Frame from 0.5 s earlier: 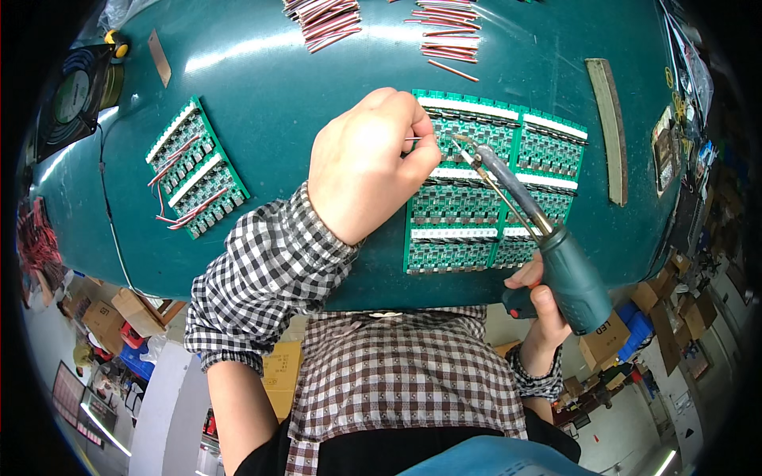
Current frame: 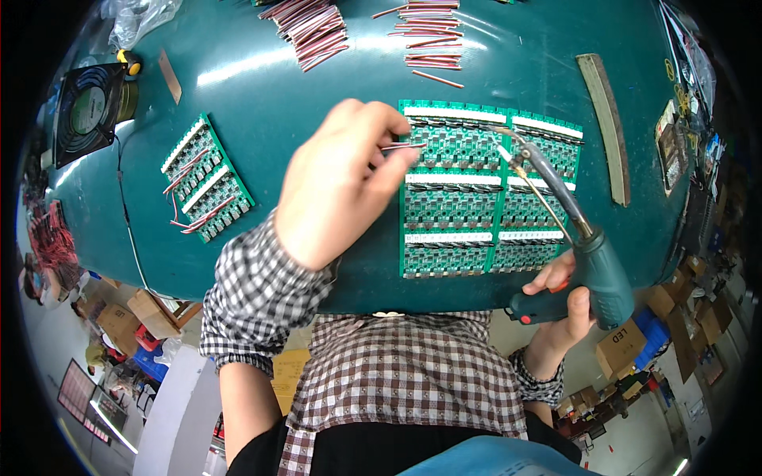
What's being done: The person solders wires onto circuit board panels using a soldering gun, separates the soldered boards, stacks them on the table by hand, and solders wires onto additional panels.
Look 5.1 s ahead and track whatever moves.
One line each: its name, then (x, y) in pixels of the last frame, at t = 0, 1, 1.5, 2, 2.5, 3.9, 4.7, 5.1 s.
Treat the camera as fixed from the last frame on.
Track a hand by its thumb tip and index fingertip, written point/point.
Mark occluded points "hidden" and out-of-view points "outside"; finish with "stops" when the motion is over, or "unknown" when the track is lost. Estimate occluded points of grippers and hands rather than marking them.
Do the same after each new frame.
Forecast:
teal soldering gun: (595, 262) (630, 266) (654, 264) (650, 283) (649, 280) (609, 233) stops
green circuit board panel: (450, 193) (444, 195) (494, 188) (690, 421) (689, 350) (449, 228) (446, 212) (456, 230)
short red and white wire: (405, 146) (381, 194) (356, 249) (490, 428) (500, 374) hidden (370, 157) (370, 157)
left hand: (395, 151)/(392, 133) (453, 122)/(443, 85) (359, 160)/(319, 85) (641, 448)/(678, 206) (659, 312)/(618, 112) (478, 151)/(515, 124) (484, 151)/(512, 123) (492, 155)/(520, 128)
right hand: (582, 289)/(575, 242) (629, 290)/(606, 254) (652, 284)/(641, 260) (647, 300)/(639, 275) (647, 295)/(637, 270) (605, 242)/(587, 226) stops

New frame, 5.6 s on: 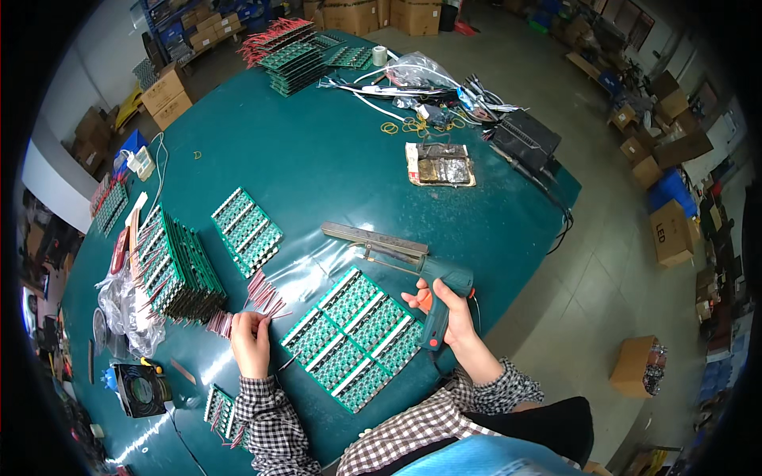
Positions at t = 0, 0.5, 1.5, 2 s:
short red and white wire: hidden hidden (257, 311) (265, 352)
left hand: (266, 323)/(260, 321) (262, 315)/(256, 318) (253, 314)/(251, 315) (264, 354)/(258, 353)
right hand: (438, 280)/(422, 286) (438, 281)/(422, 286) (445, 276)/(426, 282) (451, 268)/(432, 274)

